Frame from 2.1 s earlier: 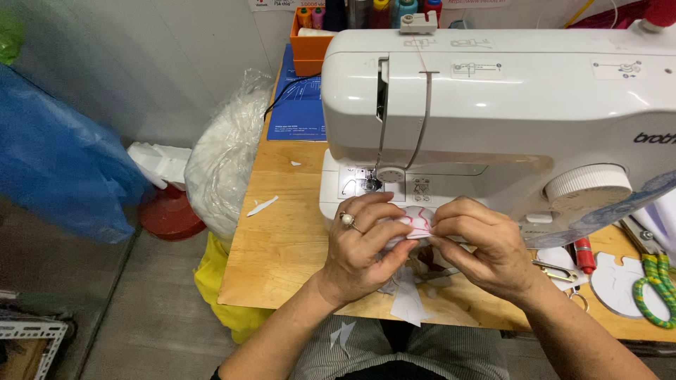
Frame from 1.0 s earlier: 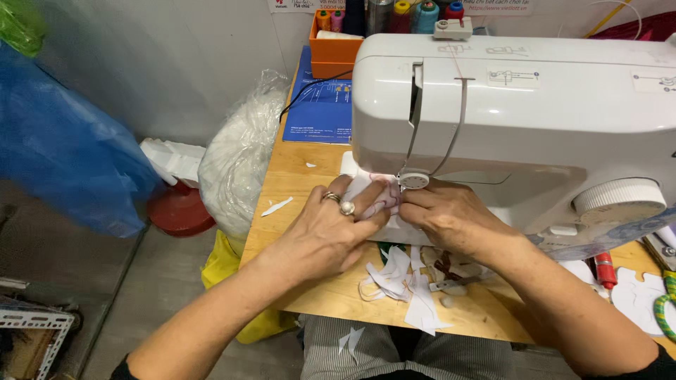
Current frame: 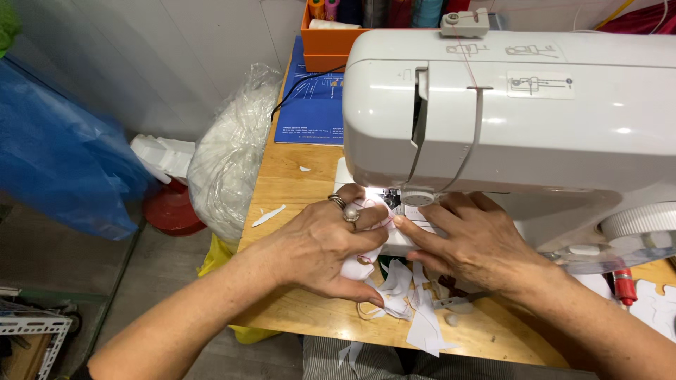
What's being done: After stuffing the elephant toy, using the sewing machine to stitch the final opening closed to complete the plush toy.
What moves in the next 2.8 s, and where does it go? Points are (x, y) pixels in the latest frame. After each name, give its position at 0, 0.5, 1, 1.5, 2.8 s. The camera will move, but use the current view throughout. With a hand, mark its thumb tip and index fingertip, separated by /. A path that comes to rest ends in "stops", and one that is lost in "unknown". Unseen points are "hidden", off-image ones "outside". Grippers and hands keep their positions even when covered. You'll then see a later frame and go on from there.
white stuffed elephant toy with pink stitching: (365, 236) (360, 230) (353, 224) (367, 253) (370, 238)
left hand: (380, 307)/(387, 240) (382, 282)/(384, 235) (347, 250)/(379, 228) (370, 305)/(389, 228) (378, 250)/(386, 211)
right hand: (410, 260)/(401, 228) (434, 253)/(394, 222) (413, 228)/(394, 222) (409, 220)/(400, 217) (412, 241)/(392, 211)

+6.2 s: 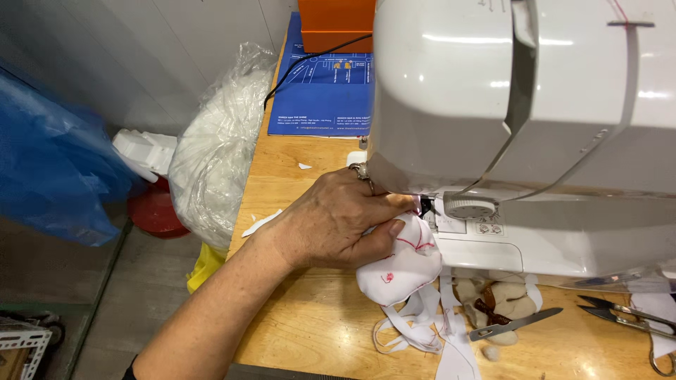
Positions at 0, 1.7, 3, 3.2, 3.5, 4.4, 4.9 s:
white stuffed elephant toy with pink stitching: (399, 256) (395, 265) (374, 269) (376, 269) (380, 271) (400, 265) (399, 260)
left hand: (396, 231)/(414, 209) (393, 236)/(390, 232) (375, 238)/(368, 233) (375, 241)/(374, 234) (379, 246)/(394, 234) (398, 234)/(410, 229) (392, 228)/(414, 217)

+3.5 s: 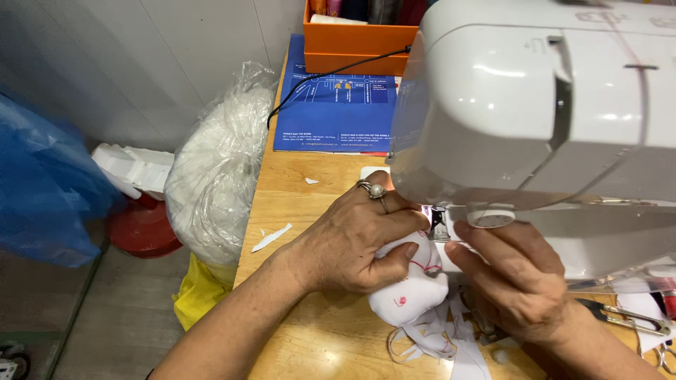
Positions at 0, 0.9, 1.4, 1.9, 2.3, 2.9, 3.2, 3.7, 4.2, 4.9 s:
white stuffed elephant toy with pink stitching: (410, 274) (427, 269) (421, 265) (412, 259) (416, 262) (419, 261) (417, 259) stops
left hand: (409, 251)/(420, 240) (424, 239)/(433, 235) (414, 235)/(433, 224) (408, 233)/(423, 227) (415, 237)/(427, 230) (424, 232)/(429, 233) (418, 231)/(424, 229) (409, 253)/(424, 227) (398, 227)/(426, 218) (396, 223)/(430, 216)
right hand: (468, 274)/(453, 250) (481, 284)/(476, 271) (494, 218)/(497, 199) (470, 208)/(481, 193) (457, 249)/(453, 243) (454, 252)/(431, 230) (454, 252)/(433, 229) (452, 251)/(454, 251) (447, 253)/(433, 227) (457, 259)/(447, 237)

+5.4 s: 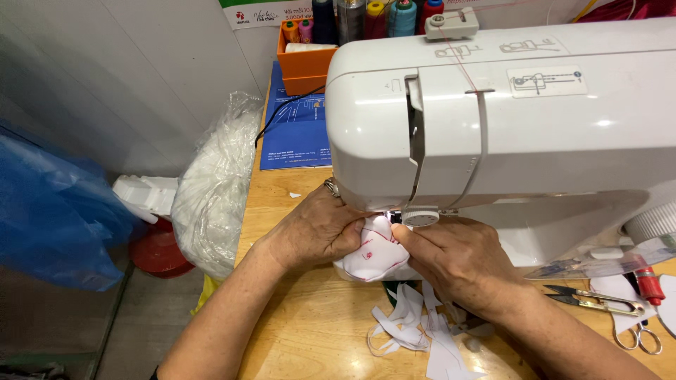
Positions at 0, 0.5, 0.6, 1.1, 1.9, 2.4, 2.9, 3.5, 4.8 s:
white stuffed elephant toy with pink stitching: (373, 247) (370, 242) (370, 242) (366, 237) (347, 221) (343, 225) (372, 263) (414, 291) (444, 323)
left hand: (358, 226)/(389, 209) (356, 219)/(364, 217) (355, 219)/(365, 216) (352, 213)/(347, 218) (337, 199)/(354, 199) (328, 210)/(339, 183) (355, 301)/(351, 227) (399, 344)/(387, 262) (412, 348)/(399, 292)
right hand: (413, 250)/(397, 235) (411, 245)/(396, 231) (411, 245)/(396, 231) (412, 245)/(391, 226) (382, 264)/(375, 223) (384, 267)/(384, 231) (398, 293)/(394, 265) (452, 311)/(429, 264) (513, 264)/(480, 302)

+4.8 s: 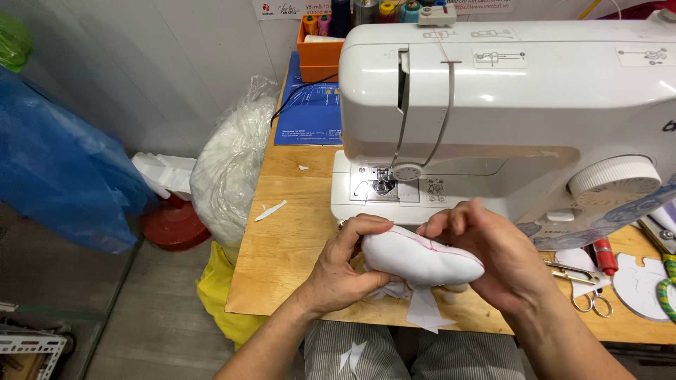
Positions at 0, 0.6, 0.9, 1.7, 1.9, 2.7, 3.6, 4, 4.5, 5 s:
white stuffed elephant toy with pink stitching: (420, 256) (402, 250) (403, 238) (419, 250) (427, 242) (418, 227) (426, 226) (426, 217) (420, 211) (426, 211)
thread snips with black blades: (565, 272) (565, 272) (565, 272) (565, 272) (565, 272) (565, 272) (558, 265) (502, 273) (443, 238) (443, 216)
left hand: (394, 280)/(386, 232) (389, 280)/(369, 234) (389, 271)/(362, 221) (416, 266)/(417, 249) (400, 265)/(401, 262) (385, 246)/(386, 246) (399, 245)/(407, 222) (397, 233)/(408, 215) (403, 207)/(403, 203) (401, 204)/(400, 204)
right hand: (476, 207)/(450, 239) (441, 267)/(439, 254) (447, 289)/(458, 283) (423, 279)/(424, 243) (435, 273)/(443, 247) (434, 261)/(436, 244) (554, 274)/(560, 266) (486, 287)/(484, 240) (434, 252)/(437, 207) (443, 234)/(436, 205)

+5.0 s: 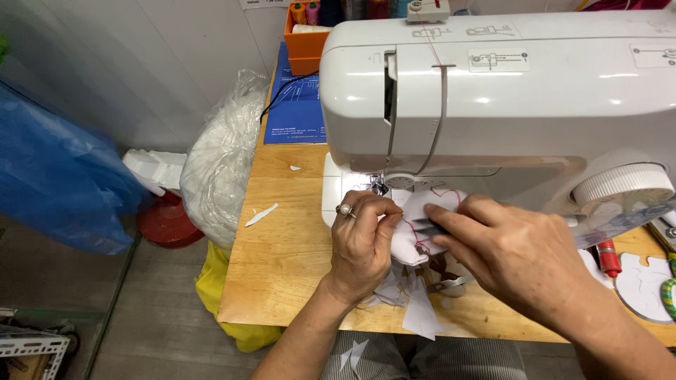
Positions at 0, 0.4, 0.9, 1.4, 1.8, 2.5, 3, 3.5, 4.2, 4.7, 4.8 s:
thread snips with black blades: (438, 228) (429, 228) (424, 224) (438, 216) (452, 237) (443, 239) (423, 227) (420, 226) (423, 226) (433, 210) (435, 206)
left hand: (394, 217)/(393, 216) (398, 221)/(398, 221) (397, 221)/(397, 221) (370, 229)/(373, 232) (409, 246)/(393, 214) (386, 227)/(389, 230) (390, 227)/(390, 227) (392, 230)/(391, 227) (392, 229)/(390, 228) (379, 235)/(380, 237) (408, 247)/(385, 233)
right hand: (439, 247)/(431, 216) (438, 242)/(416, 215) (438, 237)/(413, 217) (431, 246)/(423, 204) (424, 260)/(433, 223) (440, 256)/(434, 215) (433, 248)/(420, 222) (442, 241)/(419, 224) (436, 236)/(418, 223) (424, 228)/(424, 199) (428, 227)/(433, 194)

